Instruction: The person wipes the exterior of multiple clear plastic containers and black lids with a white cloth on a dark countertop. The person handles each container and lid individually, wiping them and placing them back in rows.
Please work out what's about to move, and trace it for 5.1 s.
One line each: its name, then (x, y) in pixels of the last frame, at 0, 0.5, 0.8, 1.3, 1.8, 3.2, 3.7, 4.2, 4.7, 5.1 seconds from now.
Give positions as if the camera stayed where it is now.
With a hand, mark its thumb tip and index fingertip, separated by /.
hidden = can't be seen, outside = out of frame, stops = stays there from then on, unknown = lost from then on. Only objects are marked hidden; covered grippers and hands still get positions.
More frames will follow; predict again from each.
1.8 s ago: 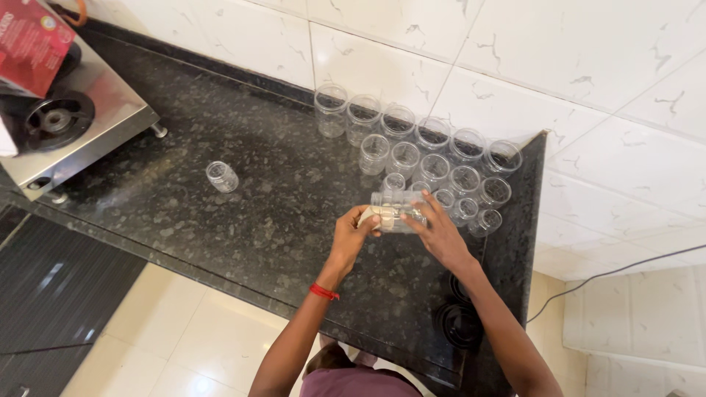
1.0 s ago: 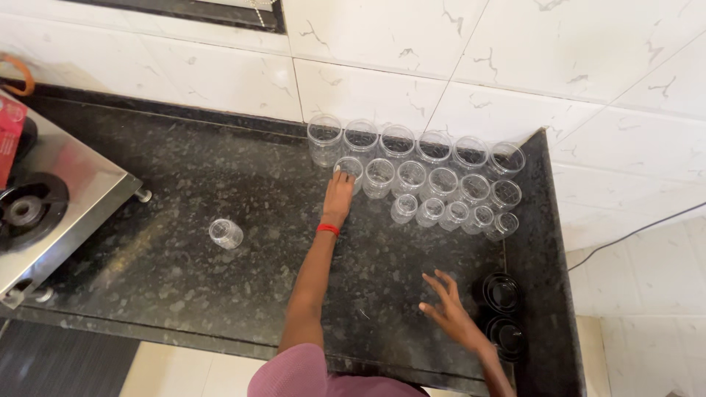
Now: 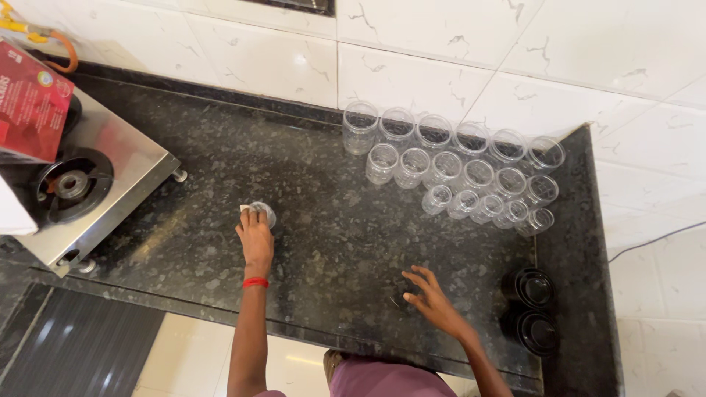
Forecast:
small clear plastic jar: (261, 216) (441, 274) (487, 263) (522, 247) (495, 235) (503, 236) (510, 237) stops
white cloth: (245, 210) (433, 260) (494, 245) (534, 249) (506, 222) hidden (523, 237) hidden hidden hidden
left hand: (264, 228)/(262, 209) (424, 271)/(436, 263) (489, 262)/(492, 239) (561, 274)/(555, 240) (513, 237)/(501, 217) (518, 231)/(510, 212) (530, 241)/(508, 216) (510, 223)/(502, 212) (512, 241)/(507, 221) (512, 235)/(509, 219)
right hand: (407, 296)/(404, 274) (440, 289)/(456, 246) (511, 261)/(501, 247) (557, 234)/(523, 228) (533, 223)/(505, 217) (530, 228)/(511, 216) (539, 226)/(515, 216) stops

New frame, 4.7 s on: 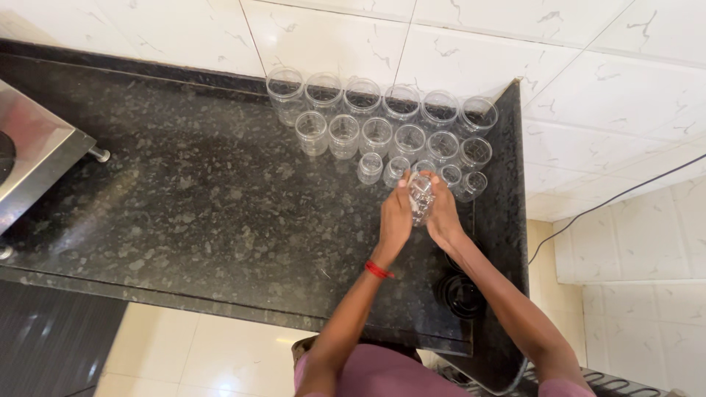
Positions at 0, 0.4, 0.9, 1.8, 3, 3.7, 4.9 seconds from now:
small clear plastic jar: (420, 200) (422, 200) (420, 203) (436, 200) (432, 200) (418, 206) (402, 199)
white cloth: hidden hidden (407, 201) (420, 193) (418, 172) (401, 207) (389, 197)
left hand: (409, 193)/(409, 175) (409, 187)/(412, 174) (396, 181)/(409, 176) (445, 213)/(438, 183) (411, 189)/(413, 172) (398, 200)/(398, 193) (378, 182)/(386, 189)
right hand: (437, 176)/(421, 174) (441, 175)/(422, 173) (443, 178)/(420, 175) (451, 171)/(430, 178) (457, 169)/(432, 175) (426, 176)/(404, 187) (399, 220)/(403, 191)

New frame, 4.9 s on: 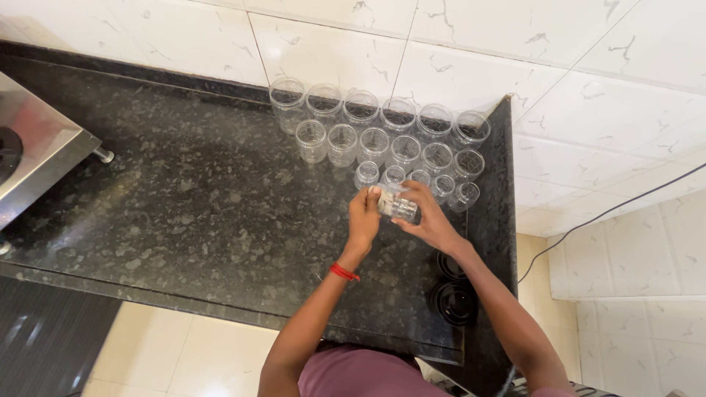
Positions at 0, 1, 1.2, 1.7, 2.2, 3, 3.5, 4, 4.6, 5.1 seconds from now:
small clear plastic jar: (399, 204) (412, 219) (413, 217) (408, 219) (405, 222) (415, 220) (412, 218) (411, 217) (421, 216) (411, 217)
white cloth: (386, 202) (407, 220) (409, 218) (406, 219) (402, 222) (415, 218) (412, 214) stops
left hand: (376, 187)/(383, 195) (403, 246)/(421, 225) (407, 244)/(415, 226) (405, 249)/(413, 230) (412, 251)/(415, 228) (403, 258)/(415, 236) (403, 244)/(420, 227) (391, 240)/(404, 232) (399, 246)/(420, 226) (393, 241)/(417, 222)
right hand: (396, 224)/(400, 196) (422, 192)/(409, 200) (425, 190)/(412, 197) (420, 191)/(406, 200) (423, 181)/(411, 199) (437, 182)/(411, 202) (431, 187)/(411, 199) (435, 179)/(408, 198) (439, 175)/(427, 192) (429, 176)/(416, 195)

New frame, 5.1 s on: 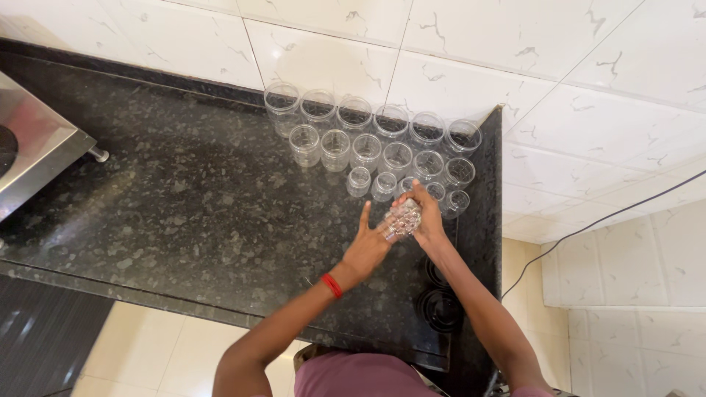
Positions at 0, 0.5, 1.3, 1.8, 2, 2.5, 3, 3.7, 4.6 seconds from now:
small clear plastic jar: (400, 221) (397, 225) (408, 223) (411, 219) (414, 212) (407, 222) (399, 207) (350, 208) (326, 187)
white cloth: (404, 214) (395, 220) (406, 236) (400, 228) (378, 215) (405, 209) (380, 203) (321, 198) (268, 238)
left hand: (382, 244)/(406, 226) (372, 244)/(385, 238) (413, 252)/(412, 231) (400, 240)/(404, 226) (372, 225)/(375, 211) (406, 228)/(403, 200) (372, 203)/(386, 198) (320, 220)/(323, 197) (252, 234)/(270, 232)
right hand: (418, 180)/(405, 199) (420, 188)/(392, 212) (434, 178)/(409, 204) (443, 180)/(415, 198) (445, 179)/(419, 193) (423, 193)/(409, 200) (432, 185)/(404, 187) (343, 209)/(331, 197) (300, 196)/(326, 174)

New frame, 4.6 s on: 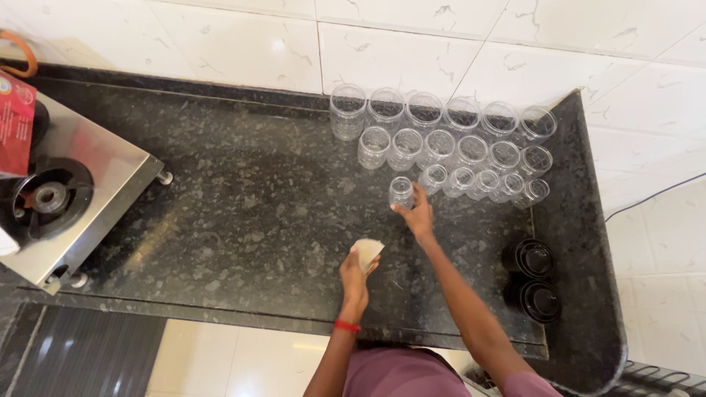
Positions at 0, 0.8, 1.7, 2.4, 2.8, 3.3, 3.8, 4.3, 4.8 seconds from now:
small clear plastic jar: (402, 194) (415, 176) stops
white cloth: (367, 253) (364, 299) (532, 251) (538, 239) (413, 224) (287, 219) (278, 220) (264, 206) (345, 224)
stack of black lids: (529, 258) (529, 258) (529, 258) (522, 261) (413, 244) (308, 225) (300, 219) (291, 205) (292, 209)
stack of black lids: (536, 300) (536, 300) (536, 300) (534, 301) (445, 265) (343, 217) (331, 199) stops
left hand: (353, 249)/(366, 246) (350, 294)/(363, 294) (547, 248)/(532, 244) (558, 247)/(541, 238) (425, 222)/(415, 219) (293, 206)/(290, 213) (282, 214)/(274, 215) (269, 205)/(262, 203) (348, 236)/(355, 214)
right hand: (391, 207)/(414, 182) (416, 203)/(421, 199) (547, 348)/(548, 350) (566, 307)/(560, 316) (474, 254)/(465, 255) (351, 199)/(355, 199) (335, 194)/(342, 183) (336, 189)/(349, 179) (417, 215)/(430, 203)

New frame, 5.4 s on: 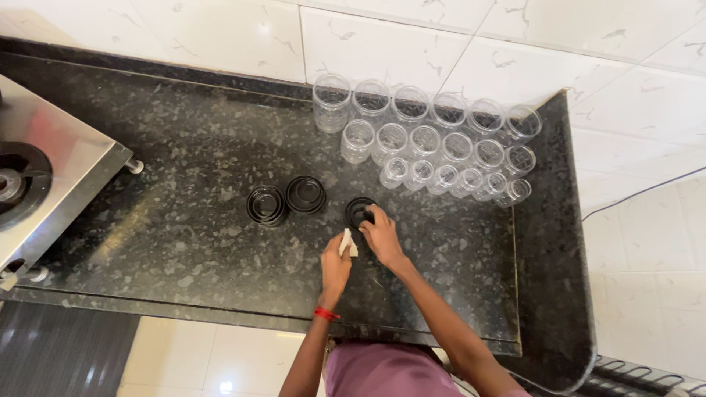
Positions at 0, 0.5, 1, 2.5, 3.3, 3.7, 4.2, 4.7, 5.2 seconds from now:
white cloth: (347, 244) (424, 234) (512, 228) (503, 226) (515, 242) (514, 233) (519, 230) (517, 225) (525, 229)
wide black lid: (361, 214) (384, 224) stops
small black lid: (362, 215) (412, 219) (449, 212) (450, 200) (459, 214) (459, 211) (460, 207) stops
left hand: (348, 244)/(345, 232) (416, 236)/(413, 228) (533, 245)/(525, 217) (525, 242)/(521, 216) (517, 224)/(516, 218) (516, 226)/(509, 218) (518, 224)/(510, 218) (518, 216)/(517, 216) (528, 222)/(524, 218)
right hand: (361, 230)/(362, 225) (456, 212)/(443, 218) (515, 203)/(490, 209) (518, 199)/(502, 205) (523, 201)/(510, 199) (524, 202)/(512, 204) (522, 201)/(511, 205) (522, 201)/(514, 200) (527, 200)/(519, 203)

